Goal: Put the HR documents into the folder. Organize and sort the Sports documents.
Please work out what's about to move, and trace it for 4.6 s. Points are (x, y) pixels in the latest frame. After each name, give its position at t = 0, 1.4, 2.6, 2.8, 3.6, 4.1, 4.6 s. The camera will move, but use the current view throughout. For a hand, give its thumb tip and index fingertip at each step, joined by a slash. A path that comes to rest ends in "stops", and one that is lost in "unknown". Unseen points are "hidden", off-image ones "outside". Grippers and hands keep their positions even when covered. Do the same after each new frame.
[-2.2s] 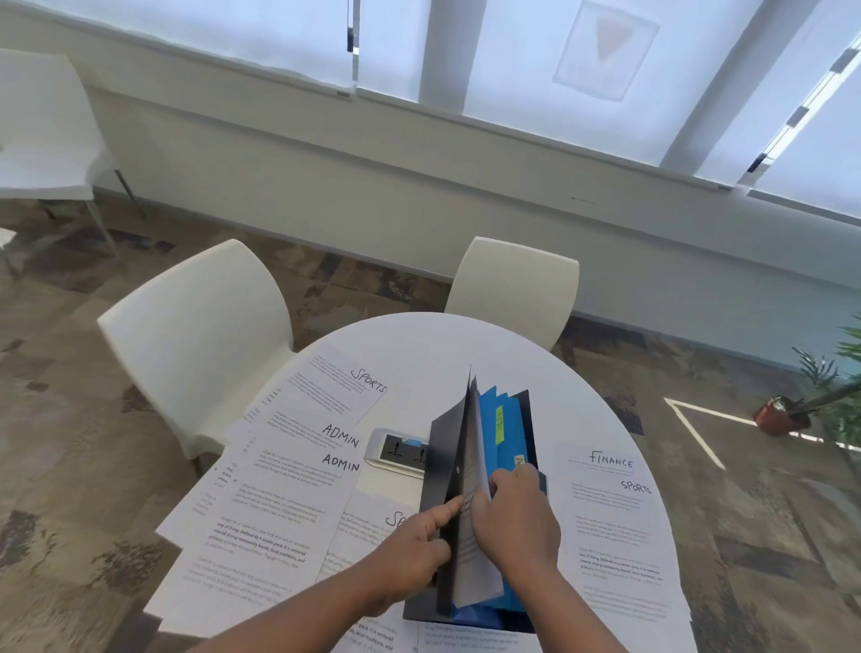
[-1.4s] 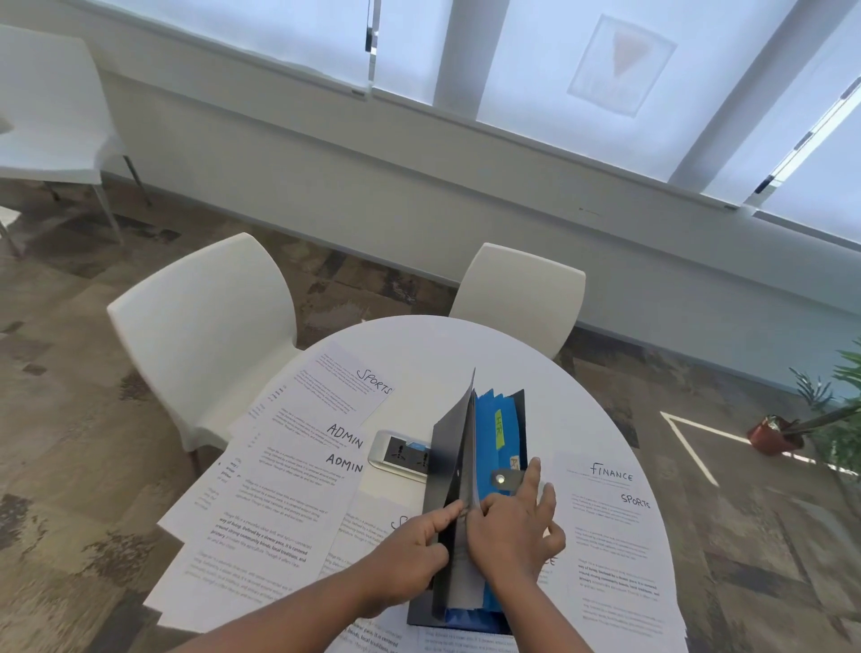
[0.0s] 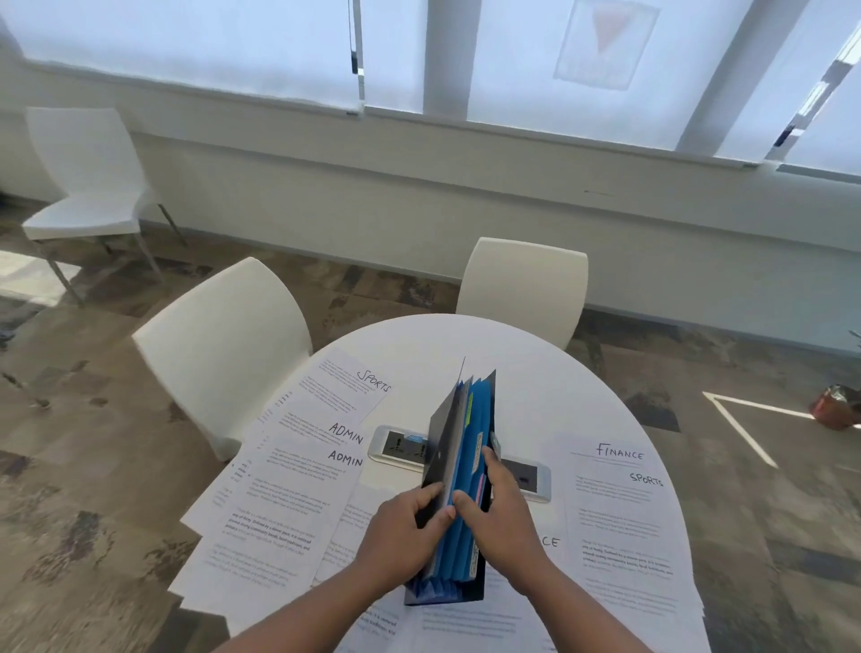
dark expanding folder with blue dividers: (457, 485) (474, 452) (476, 390) (478, 380) stops
left hand: (455, 501)/(446, 472) (389, 485)/(392, 488) (416, 420)/(424, 405) (413, 422)/(423, 406) (419, 458)/(425, 441) (348, 568)/(359, 543) outside/(346, 635)
right hand: (459, 491)/(485, 442) (506, 480)/(518, 429) (515, 442)/(515, 427) (513, 445)/(511, 426) (496, 477)/(502, 454) (476, 588)/(474, 560) outside/(474, 652)

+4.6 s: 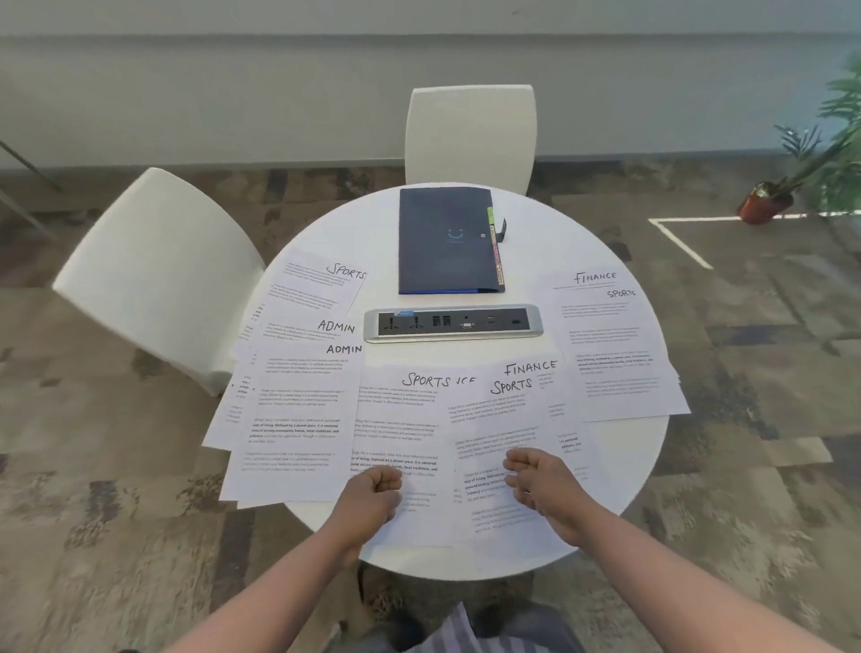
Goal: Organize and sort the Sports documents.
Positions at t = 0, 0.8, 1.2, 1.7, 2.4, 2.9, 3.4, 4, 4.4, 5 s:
printed sheet labeled Sports: (504, 464) (504, 464) (504, 464) (504, 461) (509, 422) (513, 435) (514, 435) (508, 433) (538, 482) hidden
printed sheet labeled Sports: (401, 451) (401, 451) (401, 451) (401, 451) (401, 451) (401, 451) (398, 442) (414, 430) (486, 426) (492, 418)
left hand: (396, 500)/(400, 479) (497, 532)/(488, 464) (487, 539)/(488, 468) (489, 540)/(486, 467) (460, 541)/(409, 472) (461, 536)/(412, 473) (445, 527)/(418, 476) (448, 482)/(449, 456) (525, 510)/(534, 473) (469, 412)/(421, 407)
right hand: (517, 482)/(510, 459) (586, 483)/(575, 455) (571, 474)/(573, 450) (581, 479)/(564, 475) (583, 448)/(569, 445) (580, 457)/(564, 452) (580, 462)/(563, 456) (575, 463)/(559, 454) (556, 465)/(540, 458) (557, 464)/(540, 442)

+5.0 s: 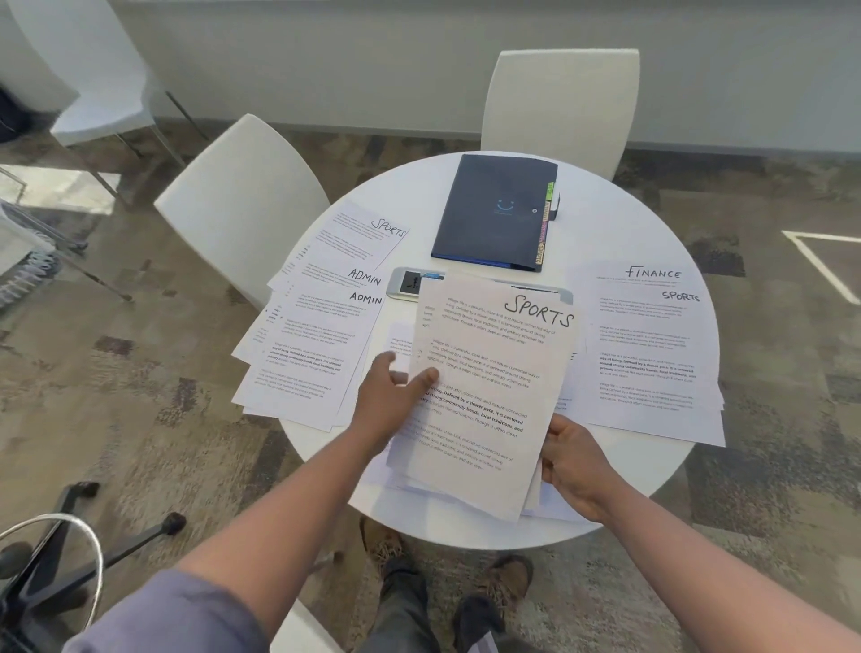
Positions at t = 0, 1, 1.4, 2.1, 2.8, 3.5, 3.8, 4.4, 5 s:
printed sheet labeled Sports: (484, 393) (470, 389) (467, 380) (426, 380) (413, 368) (375, 315) (358, 279) (360, 273) (371, 282)
printed sheet labeled Sports: (346, 242) (346, 242) (346, 242) (346, 242) (346, 242) (346, 242) (346, 242) (346, 248) (339, 192)
left hand: (436, 370)/(401, 358) (421, 391)/(427, 380) (413, 388)/(420, 374) (373, 377)/(391, 365) (370, 363)/(386, 356) (313, 318)/(316, 322) (263, 282)/(266, 281) (277, 273)/(269, 271) (265, 205)/(263, 213)
right hand: (521, 447)/(510, 421) (523, 438)/(504, 417) (518, 401)/(506, 385) (474, 397)/(457, 377) (459, 394)/(448, 386) (417, 322)/(411, 316) (391, 295)/(388, 289) (387, 296)/(387, 292) (405, 304)/(403, 296)

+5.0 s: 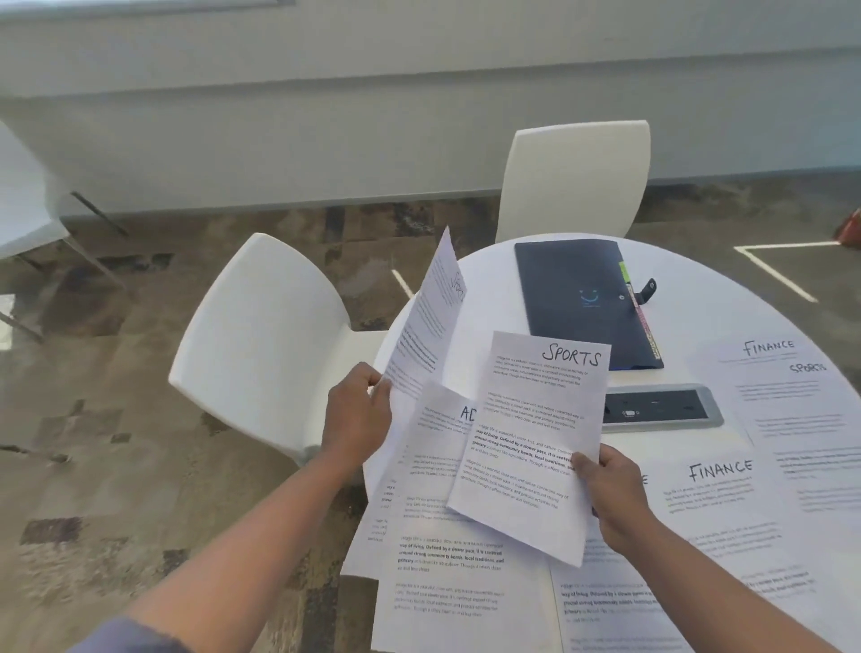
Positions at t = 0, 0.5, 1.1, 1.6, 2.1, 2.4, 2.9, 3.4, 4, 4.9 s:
printed sheet labeled Sports: hidden hidden hidden hidden hidden (774, 496) outside outside outside hidden
printed sheet labeled Sports: (531, 442) (625, 453) (736, 476) (674, 494) (705, 505) (681, 379) (772, 372) (810, 391) (742, 392) (847, 418)
printed sheet labeled Sports: (428, 323) (478, 294) (583, 480) (534, 514) (563, 506) (583, 500) (642, 508) (687, 529) (664, 531) (715, 558)
left hand: (383, 378)/(383, 390) (452, 387)/(455, 405) (560, 563)/(538, 544) (514, 514)/(513, 494) (542, 506)/(545, 489) (577, 513)/(572, 493) (686, 531)/(669, 515) (739, 541)/(717, 530) (678, 525)/(675, 511) (718, 525)/(710, 508)
right hand: (579, 459)/(571, 449) (681, 471)/(671, 459) (710, 509)/(697, 494) (656, 530)/(637, 522) (700, 523)/(676, 518) (743, 521)/(729, 513) outside outside outside/(832, 518) outside

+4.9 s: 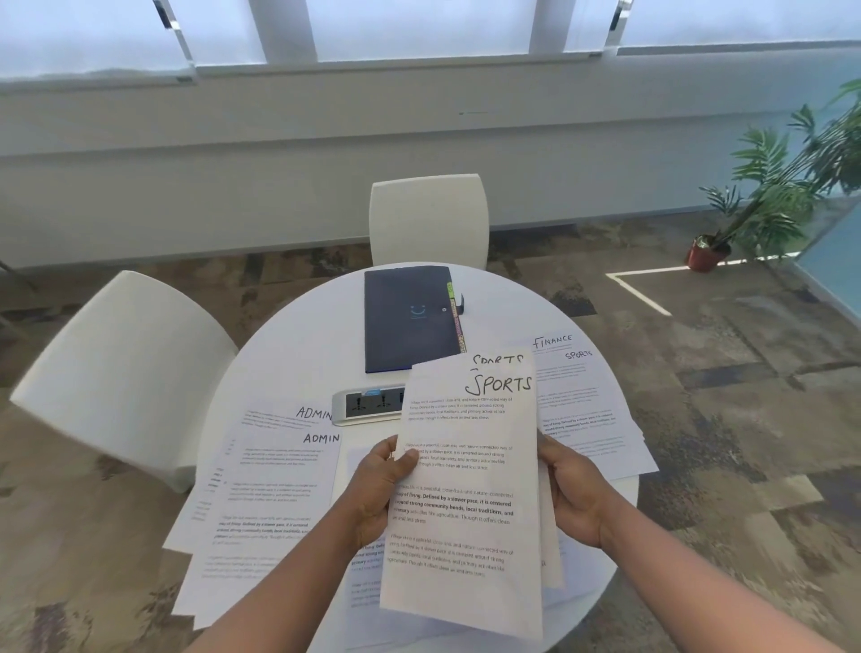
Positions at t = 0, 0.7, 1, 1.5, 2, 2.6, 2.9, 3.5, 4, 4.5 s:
printed sheet labeled Sports: (491, 366) (519, 377) (532, 373) (537, 378) (521, 364) hidden hidden hidden hidden hidden
printed sheet labeled Sports: (467, 501) (516, 487) (542, 478) (549, 475) (533, 466) (476, 471) (515, 521) (460, 618) hidden hidden
printed sheet labeled Sports: (589, 411) (589, 411) (589, 411) (584, 412) (592, 398) (511, 397) (469, 386) (441, 438) (425, 406) (405, 460)
left hand: (418, 455)/(422, 447) (475, 474)/(480, 461) (504, 465)/(508, 452) (515, 465)/(515, 453) (494, 460)/(493, 446) (462, 454)/(462, 435) (430, 460)/(430, 432) (383, 498)/(388, 487) (374, 453)/(376, 432) (346, 465)/(355, 444)
right hand: (525, 435)/(499, 437) (572, 462)/(557, 439) (615, 445)/(606, 432) (647, 450)/(655, 453) (678, 443)/(668, 447) (610, 426)/(601, 431) (567, 435)/(555, 423) (495, 493)/(489, 462) (474, 445)/(467, 421) (451, 462)/(438, 439)

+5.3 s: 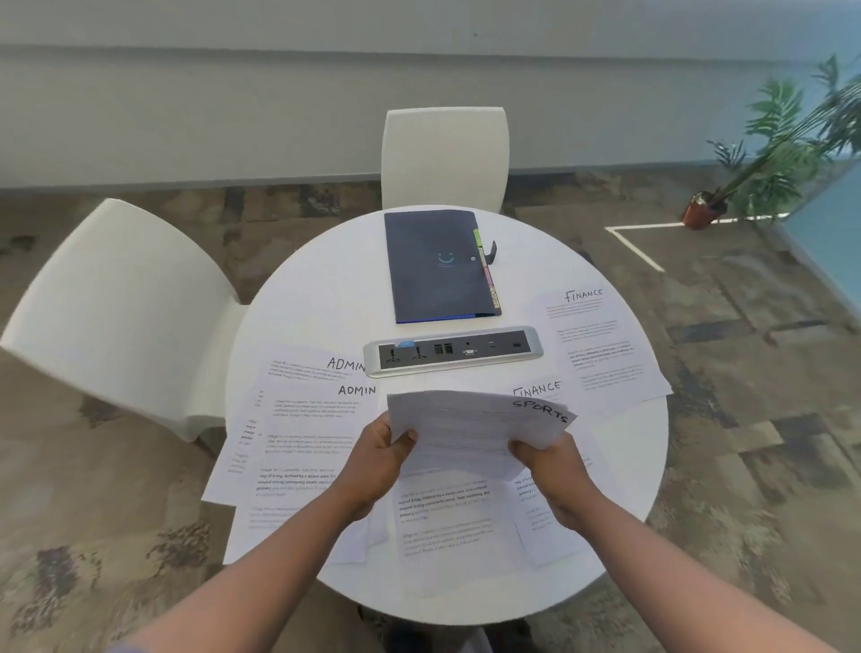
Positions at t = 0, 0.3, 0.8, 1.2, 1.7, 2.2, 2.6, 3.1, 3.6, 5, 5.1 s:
printed sheet labeled Sports: (468, 434) (473, 418) (499, 412) (503, 362) (505, 382) (515, 424) (505, 428) (491, 445) (498, 456) (516, 380) (515, 380)
left hand: (412, 430)/(425, 411) (417, 421)/(429, 414) (453, 417)/(459, 404) (473, 390)/(467, 367) (473, 422)/(467, 410) (430, 450)/(422, 425) (424, 472)/(424, 454) (431, 492)/(429, 473) (439, 496)/(444, 478) (477, 423)/(482, 412) (473, 423)/(476, 412)
right hand: (515, 445)/(508, 424) (524, 434)/(513, 418) (552, 399)/(542, 384) (586, 417)/(563, 400) (568, 436)/(558, 412) (591, 417)/(578, 402) (585, 429)/(575, 419) (573, 450)/(560, 441) (572, 457)/(567, 461) (569, 442)/(558, 427) (568, 447)/(557, 431)

